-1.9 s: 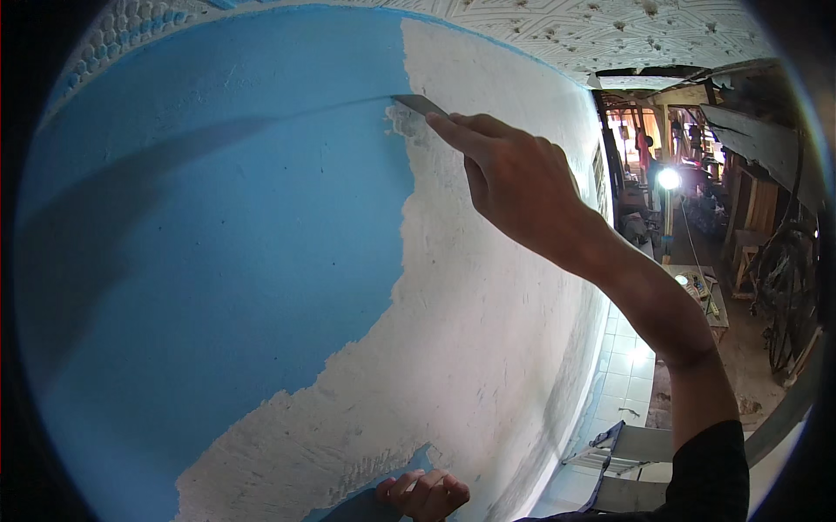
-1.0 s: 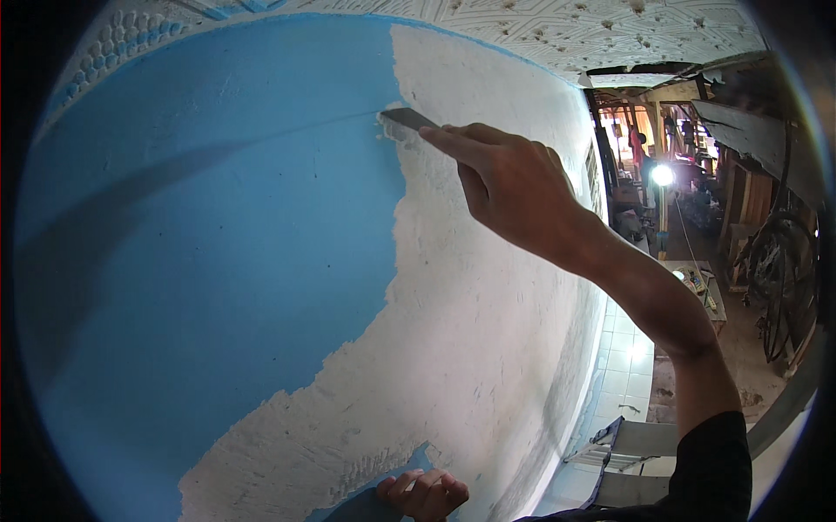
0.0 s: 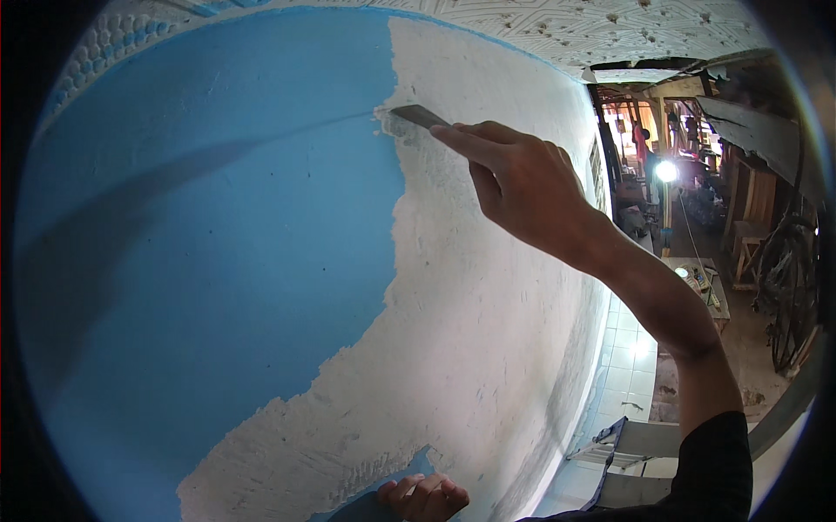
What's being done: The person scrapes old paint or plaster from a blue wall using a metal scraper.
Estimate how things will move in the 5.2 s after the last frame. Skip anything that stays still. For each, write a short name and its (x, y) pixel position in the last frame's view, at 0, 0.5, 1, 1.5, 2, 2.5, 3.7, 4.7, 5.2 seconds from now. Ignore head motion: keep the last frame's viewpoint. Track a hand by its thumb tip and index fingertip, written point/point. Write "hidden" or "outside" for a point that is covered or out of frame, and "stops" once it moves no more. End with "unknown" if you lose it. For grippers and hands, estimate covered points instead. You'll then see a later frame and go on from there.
metal paint scraper: (422, 117) (424, 112) (410, 110) (400, 111) (392, 116) (390, 105) (383, 97) (384, 83) (384, 74)
left hand: (431, 491)/(430, 496) (431, 492)/(430, 497) (436, 485)/(435, 491) (440, 485)/(440, 493) (439, 484)/(438, 494) (438, 482)/(438, 493) (445, 476)/(444, 482) (439, 489)/(440, 492) unknown
right hand: (474, 153)/(441, 126) (478, 143)/(445, 118) (468, 149)/(432, 124) (458, 157)/(422, 129) (454, 163)/(415, 132) (450, 145)/(411, 118) (448, 126)/(412, 104) (448, 109)/(411, 92) (441, 96)/(405, 80)

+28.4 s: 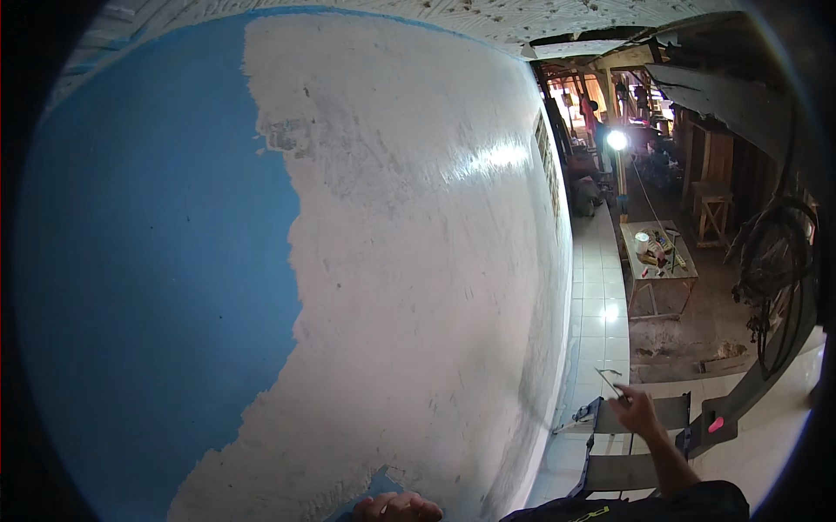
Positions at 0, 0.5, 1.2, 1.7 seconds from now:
metal paint scraper: (611, 385) (602, 423) (510, 494) hidden
left hand: (415, 499)/(413, 511) (431, 495)/(419, 510) (443, 483)/(432, 489) (446, 483)/(432, 487)
right hand: (610, 402)/(614, 387) (602, 443)/(605, 428) (529, 502)/(501, 502) outside

